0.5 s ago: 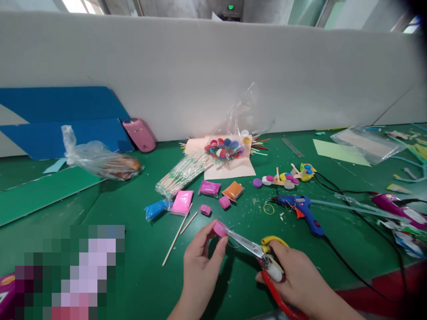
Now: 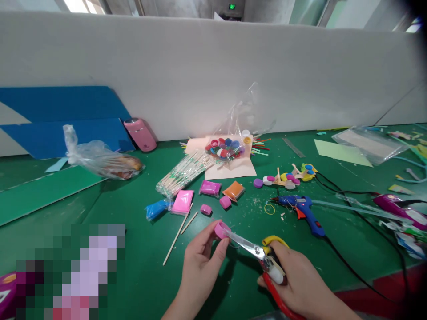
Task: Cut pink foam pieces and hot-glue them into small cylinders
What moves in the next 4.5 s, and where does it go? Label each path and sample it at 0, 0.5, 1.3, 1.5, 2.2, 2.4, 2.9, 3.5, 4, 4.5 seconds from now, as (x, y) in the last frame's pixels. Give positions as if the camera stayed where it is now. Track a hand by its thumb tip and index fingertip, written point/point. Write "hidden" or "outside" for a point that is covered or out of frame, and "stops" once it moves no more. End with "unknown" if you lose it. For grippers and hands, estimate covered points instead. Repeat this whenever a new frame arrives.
right hand: (263, 276)/(268, 261) (261, 278)/(269, 265) (262, 283)/(269, 269) (262, 281)/(268, 267) (261, 282)/(268, 268) stops

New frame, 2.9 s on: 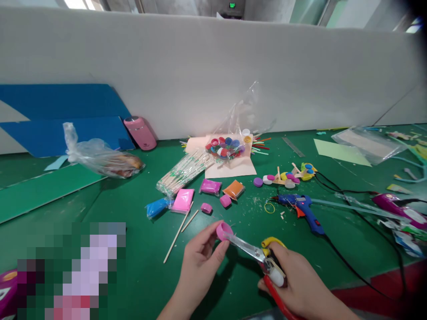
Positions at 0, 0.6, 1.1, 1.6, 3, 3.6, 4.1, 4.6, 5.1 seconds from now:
left hand: (227, 242)/(225, 224) (227, 244)/(223, 223) (225, 245)/(222, 224) (224, 245)/(223, 226) (225, 251)/(224, 230) (226, 240)/(222, 228) (228, 246)/(224, 230) stops

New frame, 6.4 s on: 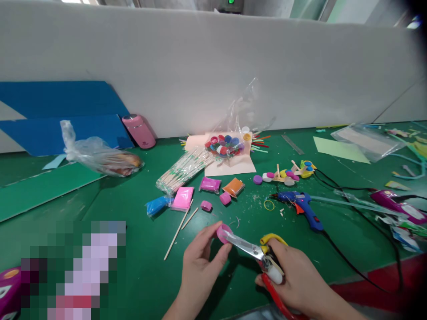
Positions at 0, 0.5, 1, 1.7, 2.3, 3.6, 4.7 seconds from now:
right hand: (261, 276)/(268, 260) (262, 279)/(269, 260) (260, 278)/(269, 264) (267, 282)/(274, 266) (266, 280)/(273, 265) (264, 277)/(272, 259) (261, 276)/(269, 264)

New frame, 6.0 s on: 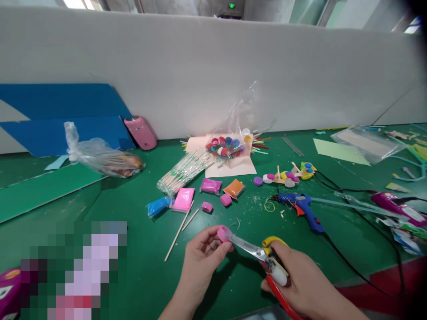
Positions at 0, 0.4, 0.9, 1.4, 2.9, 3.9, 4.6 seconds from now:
scissors with red and yellow handles: (266, 259) (266, 256) (266, 257) (268, 243) (264, 257) (263, 259) (263, 261)
left hand: (231, 242)/(227, 230) (232, 245)/(227, 230) (230, 246)/(227, 228) (229, 241)/(227, 226) (220, 232)/(227, 230) stops
right hand: (268, 283)/(274, 268) (268, 277)/(274, 261) (265, 276)/(273, 264) (259, 256)/(268, 257) (264, 281)/(266, 260) (264, 284)/(269, 266) (263, 286)/(269, 270)

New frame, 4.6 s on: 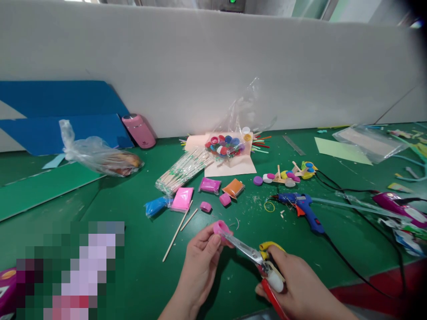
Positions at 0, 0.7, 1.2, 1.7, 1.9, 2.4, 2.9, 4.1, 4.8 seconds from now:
small pink foam cylinder: (222, 229) (222, 228) (223, 228) (223, 230) (224, 231) (224, 231) (229, 236) (224, 231) (224, 229)
left hand: (221, 233)/(225, 226) (223, 232)/(228, 225) (223, 234)/(226, 223) (223, 232)/(227, 224) (223, 233)/(226, 223) (222, 236)/(222, 224) (228, 241)/(226, 227) (223, 235)/(221, 223) (223, 235)/(221, 223)
right hand: (262, 288)/(268, 272) (261, 286)/(265, 272) (263, 286)/(266, 267) (264, 287)/(267, 270) (267, 288)/(269, 270) (265, 284)/(270, 267) (264, 279)/(272, 267) (266, 283)/(273, 268) (264, 290)/(266, 271)

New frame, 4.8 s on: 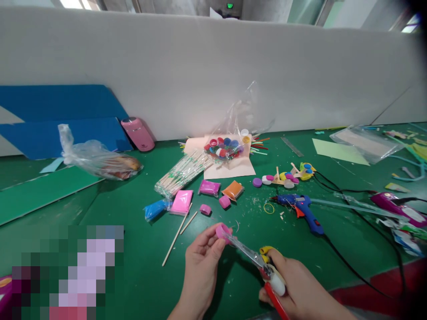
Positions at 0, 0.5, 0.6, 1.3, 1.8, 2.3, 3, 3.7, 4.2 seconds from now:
left hand: (223, 238)/(221, 226) (222, 239)/(218, 225) (222, 239)/(218, 225) (221, 241)/(218, 226) (223, 243)/(219, 226) (224, 244)/(220, 229) (225, 246)/(220, 229) (224, 245)/(222, 228) (225, 249)/(221, 230)

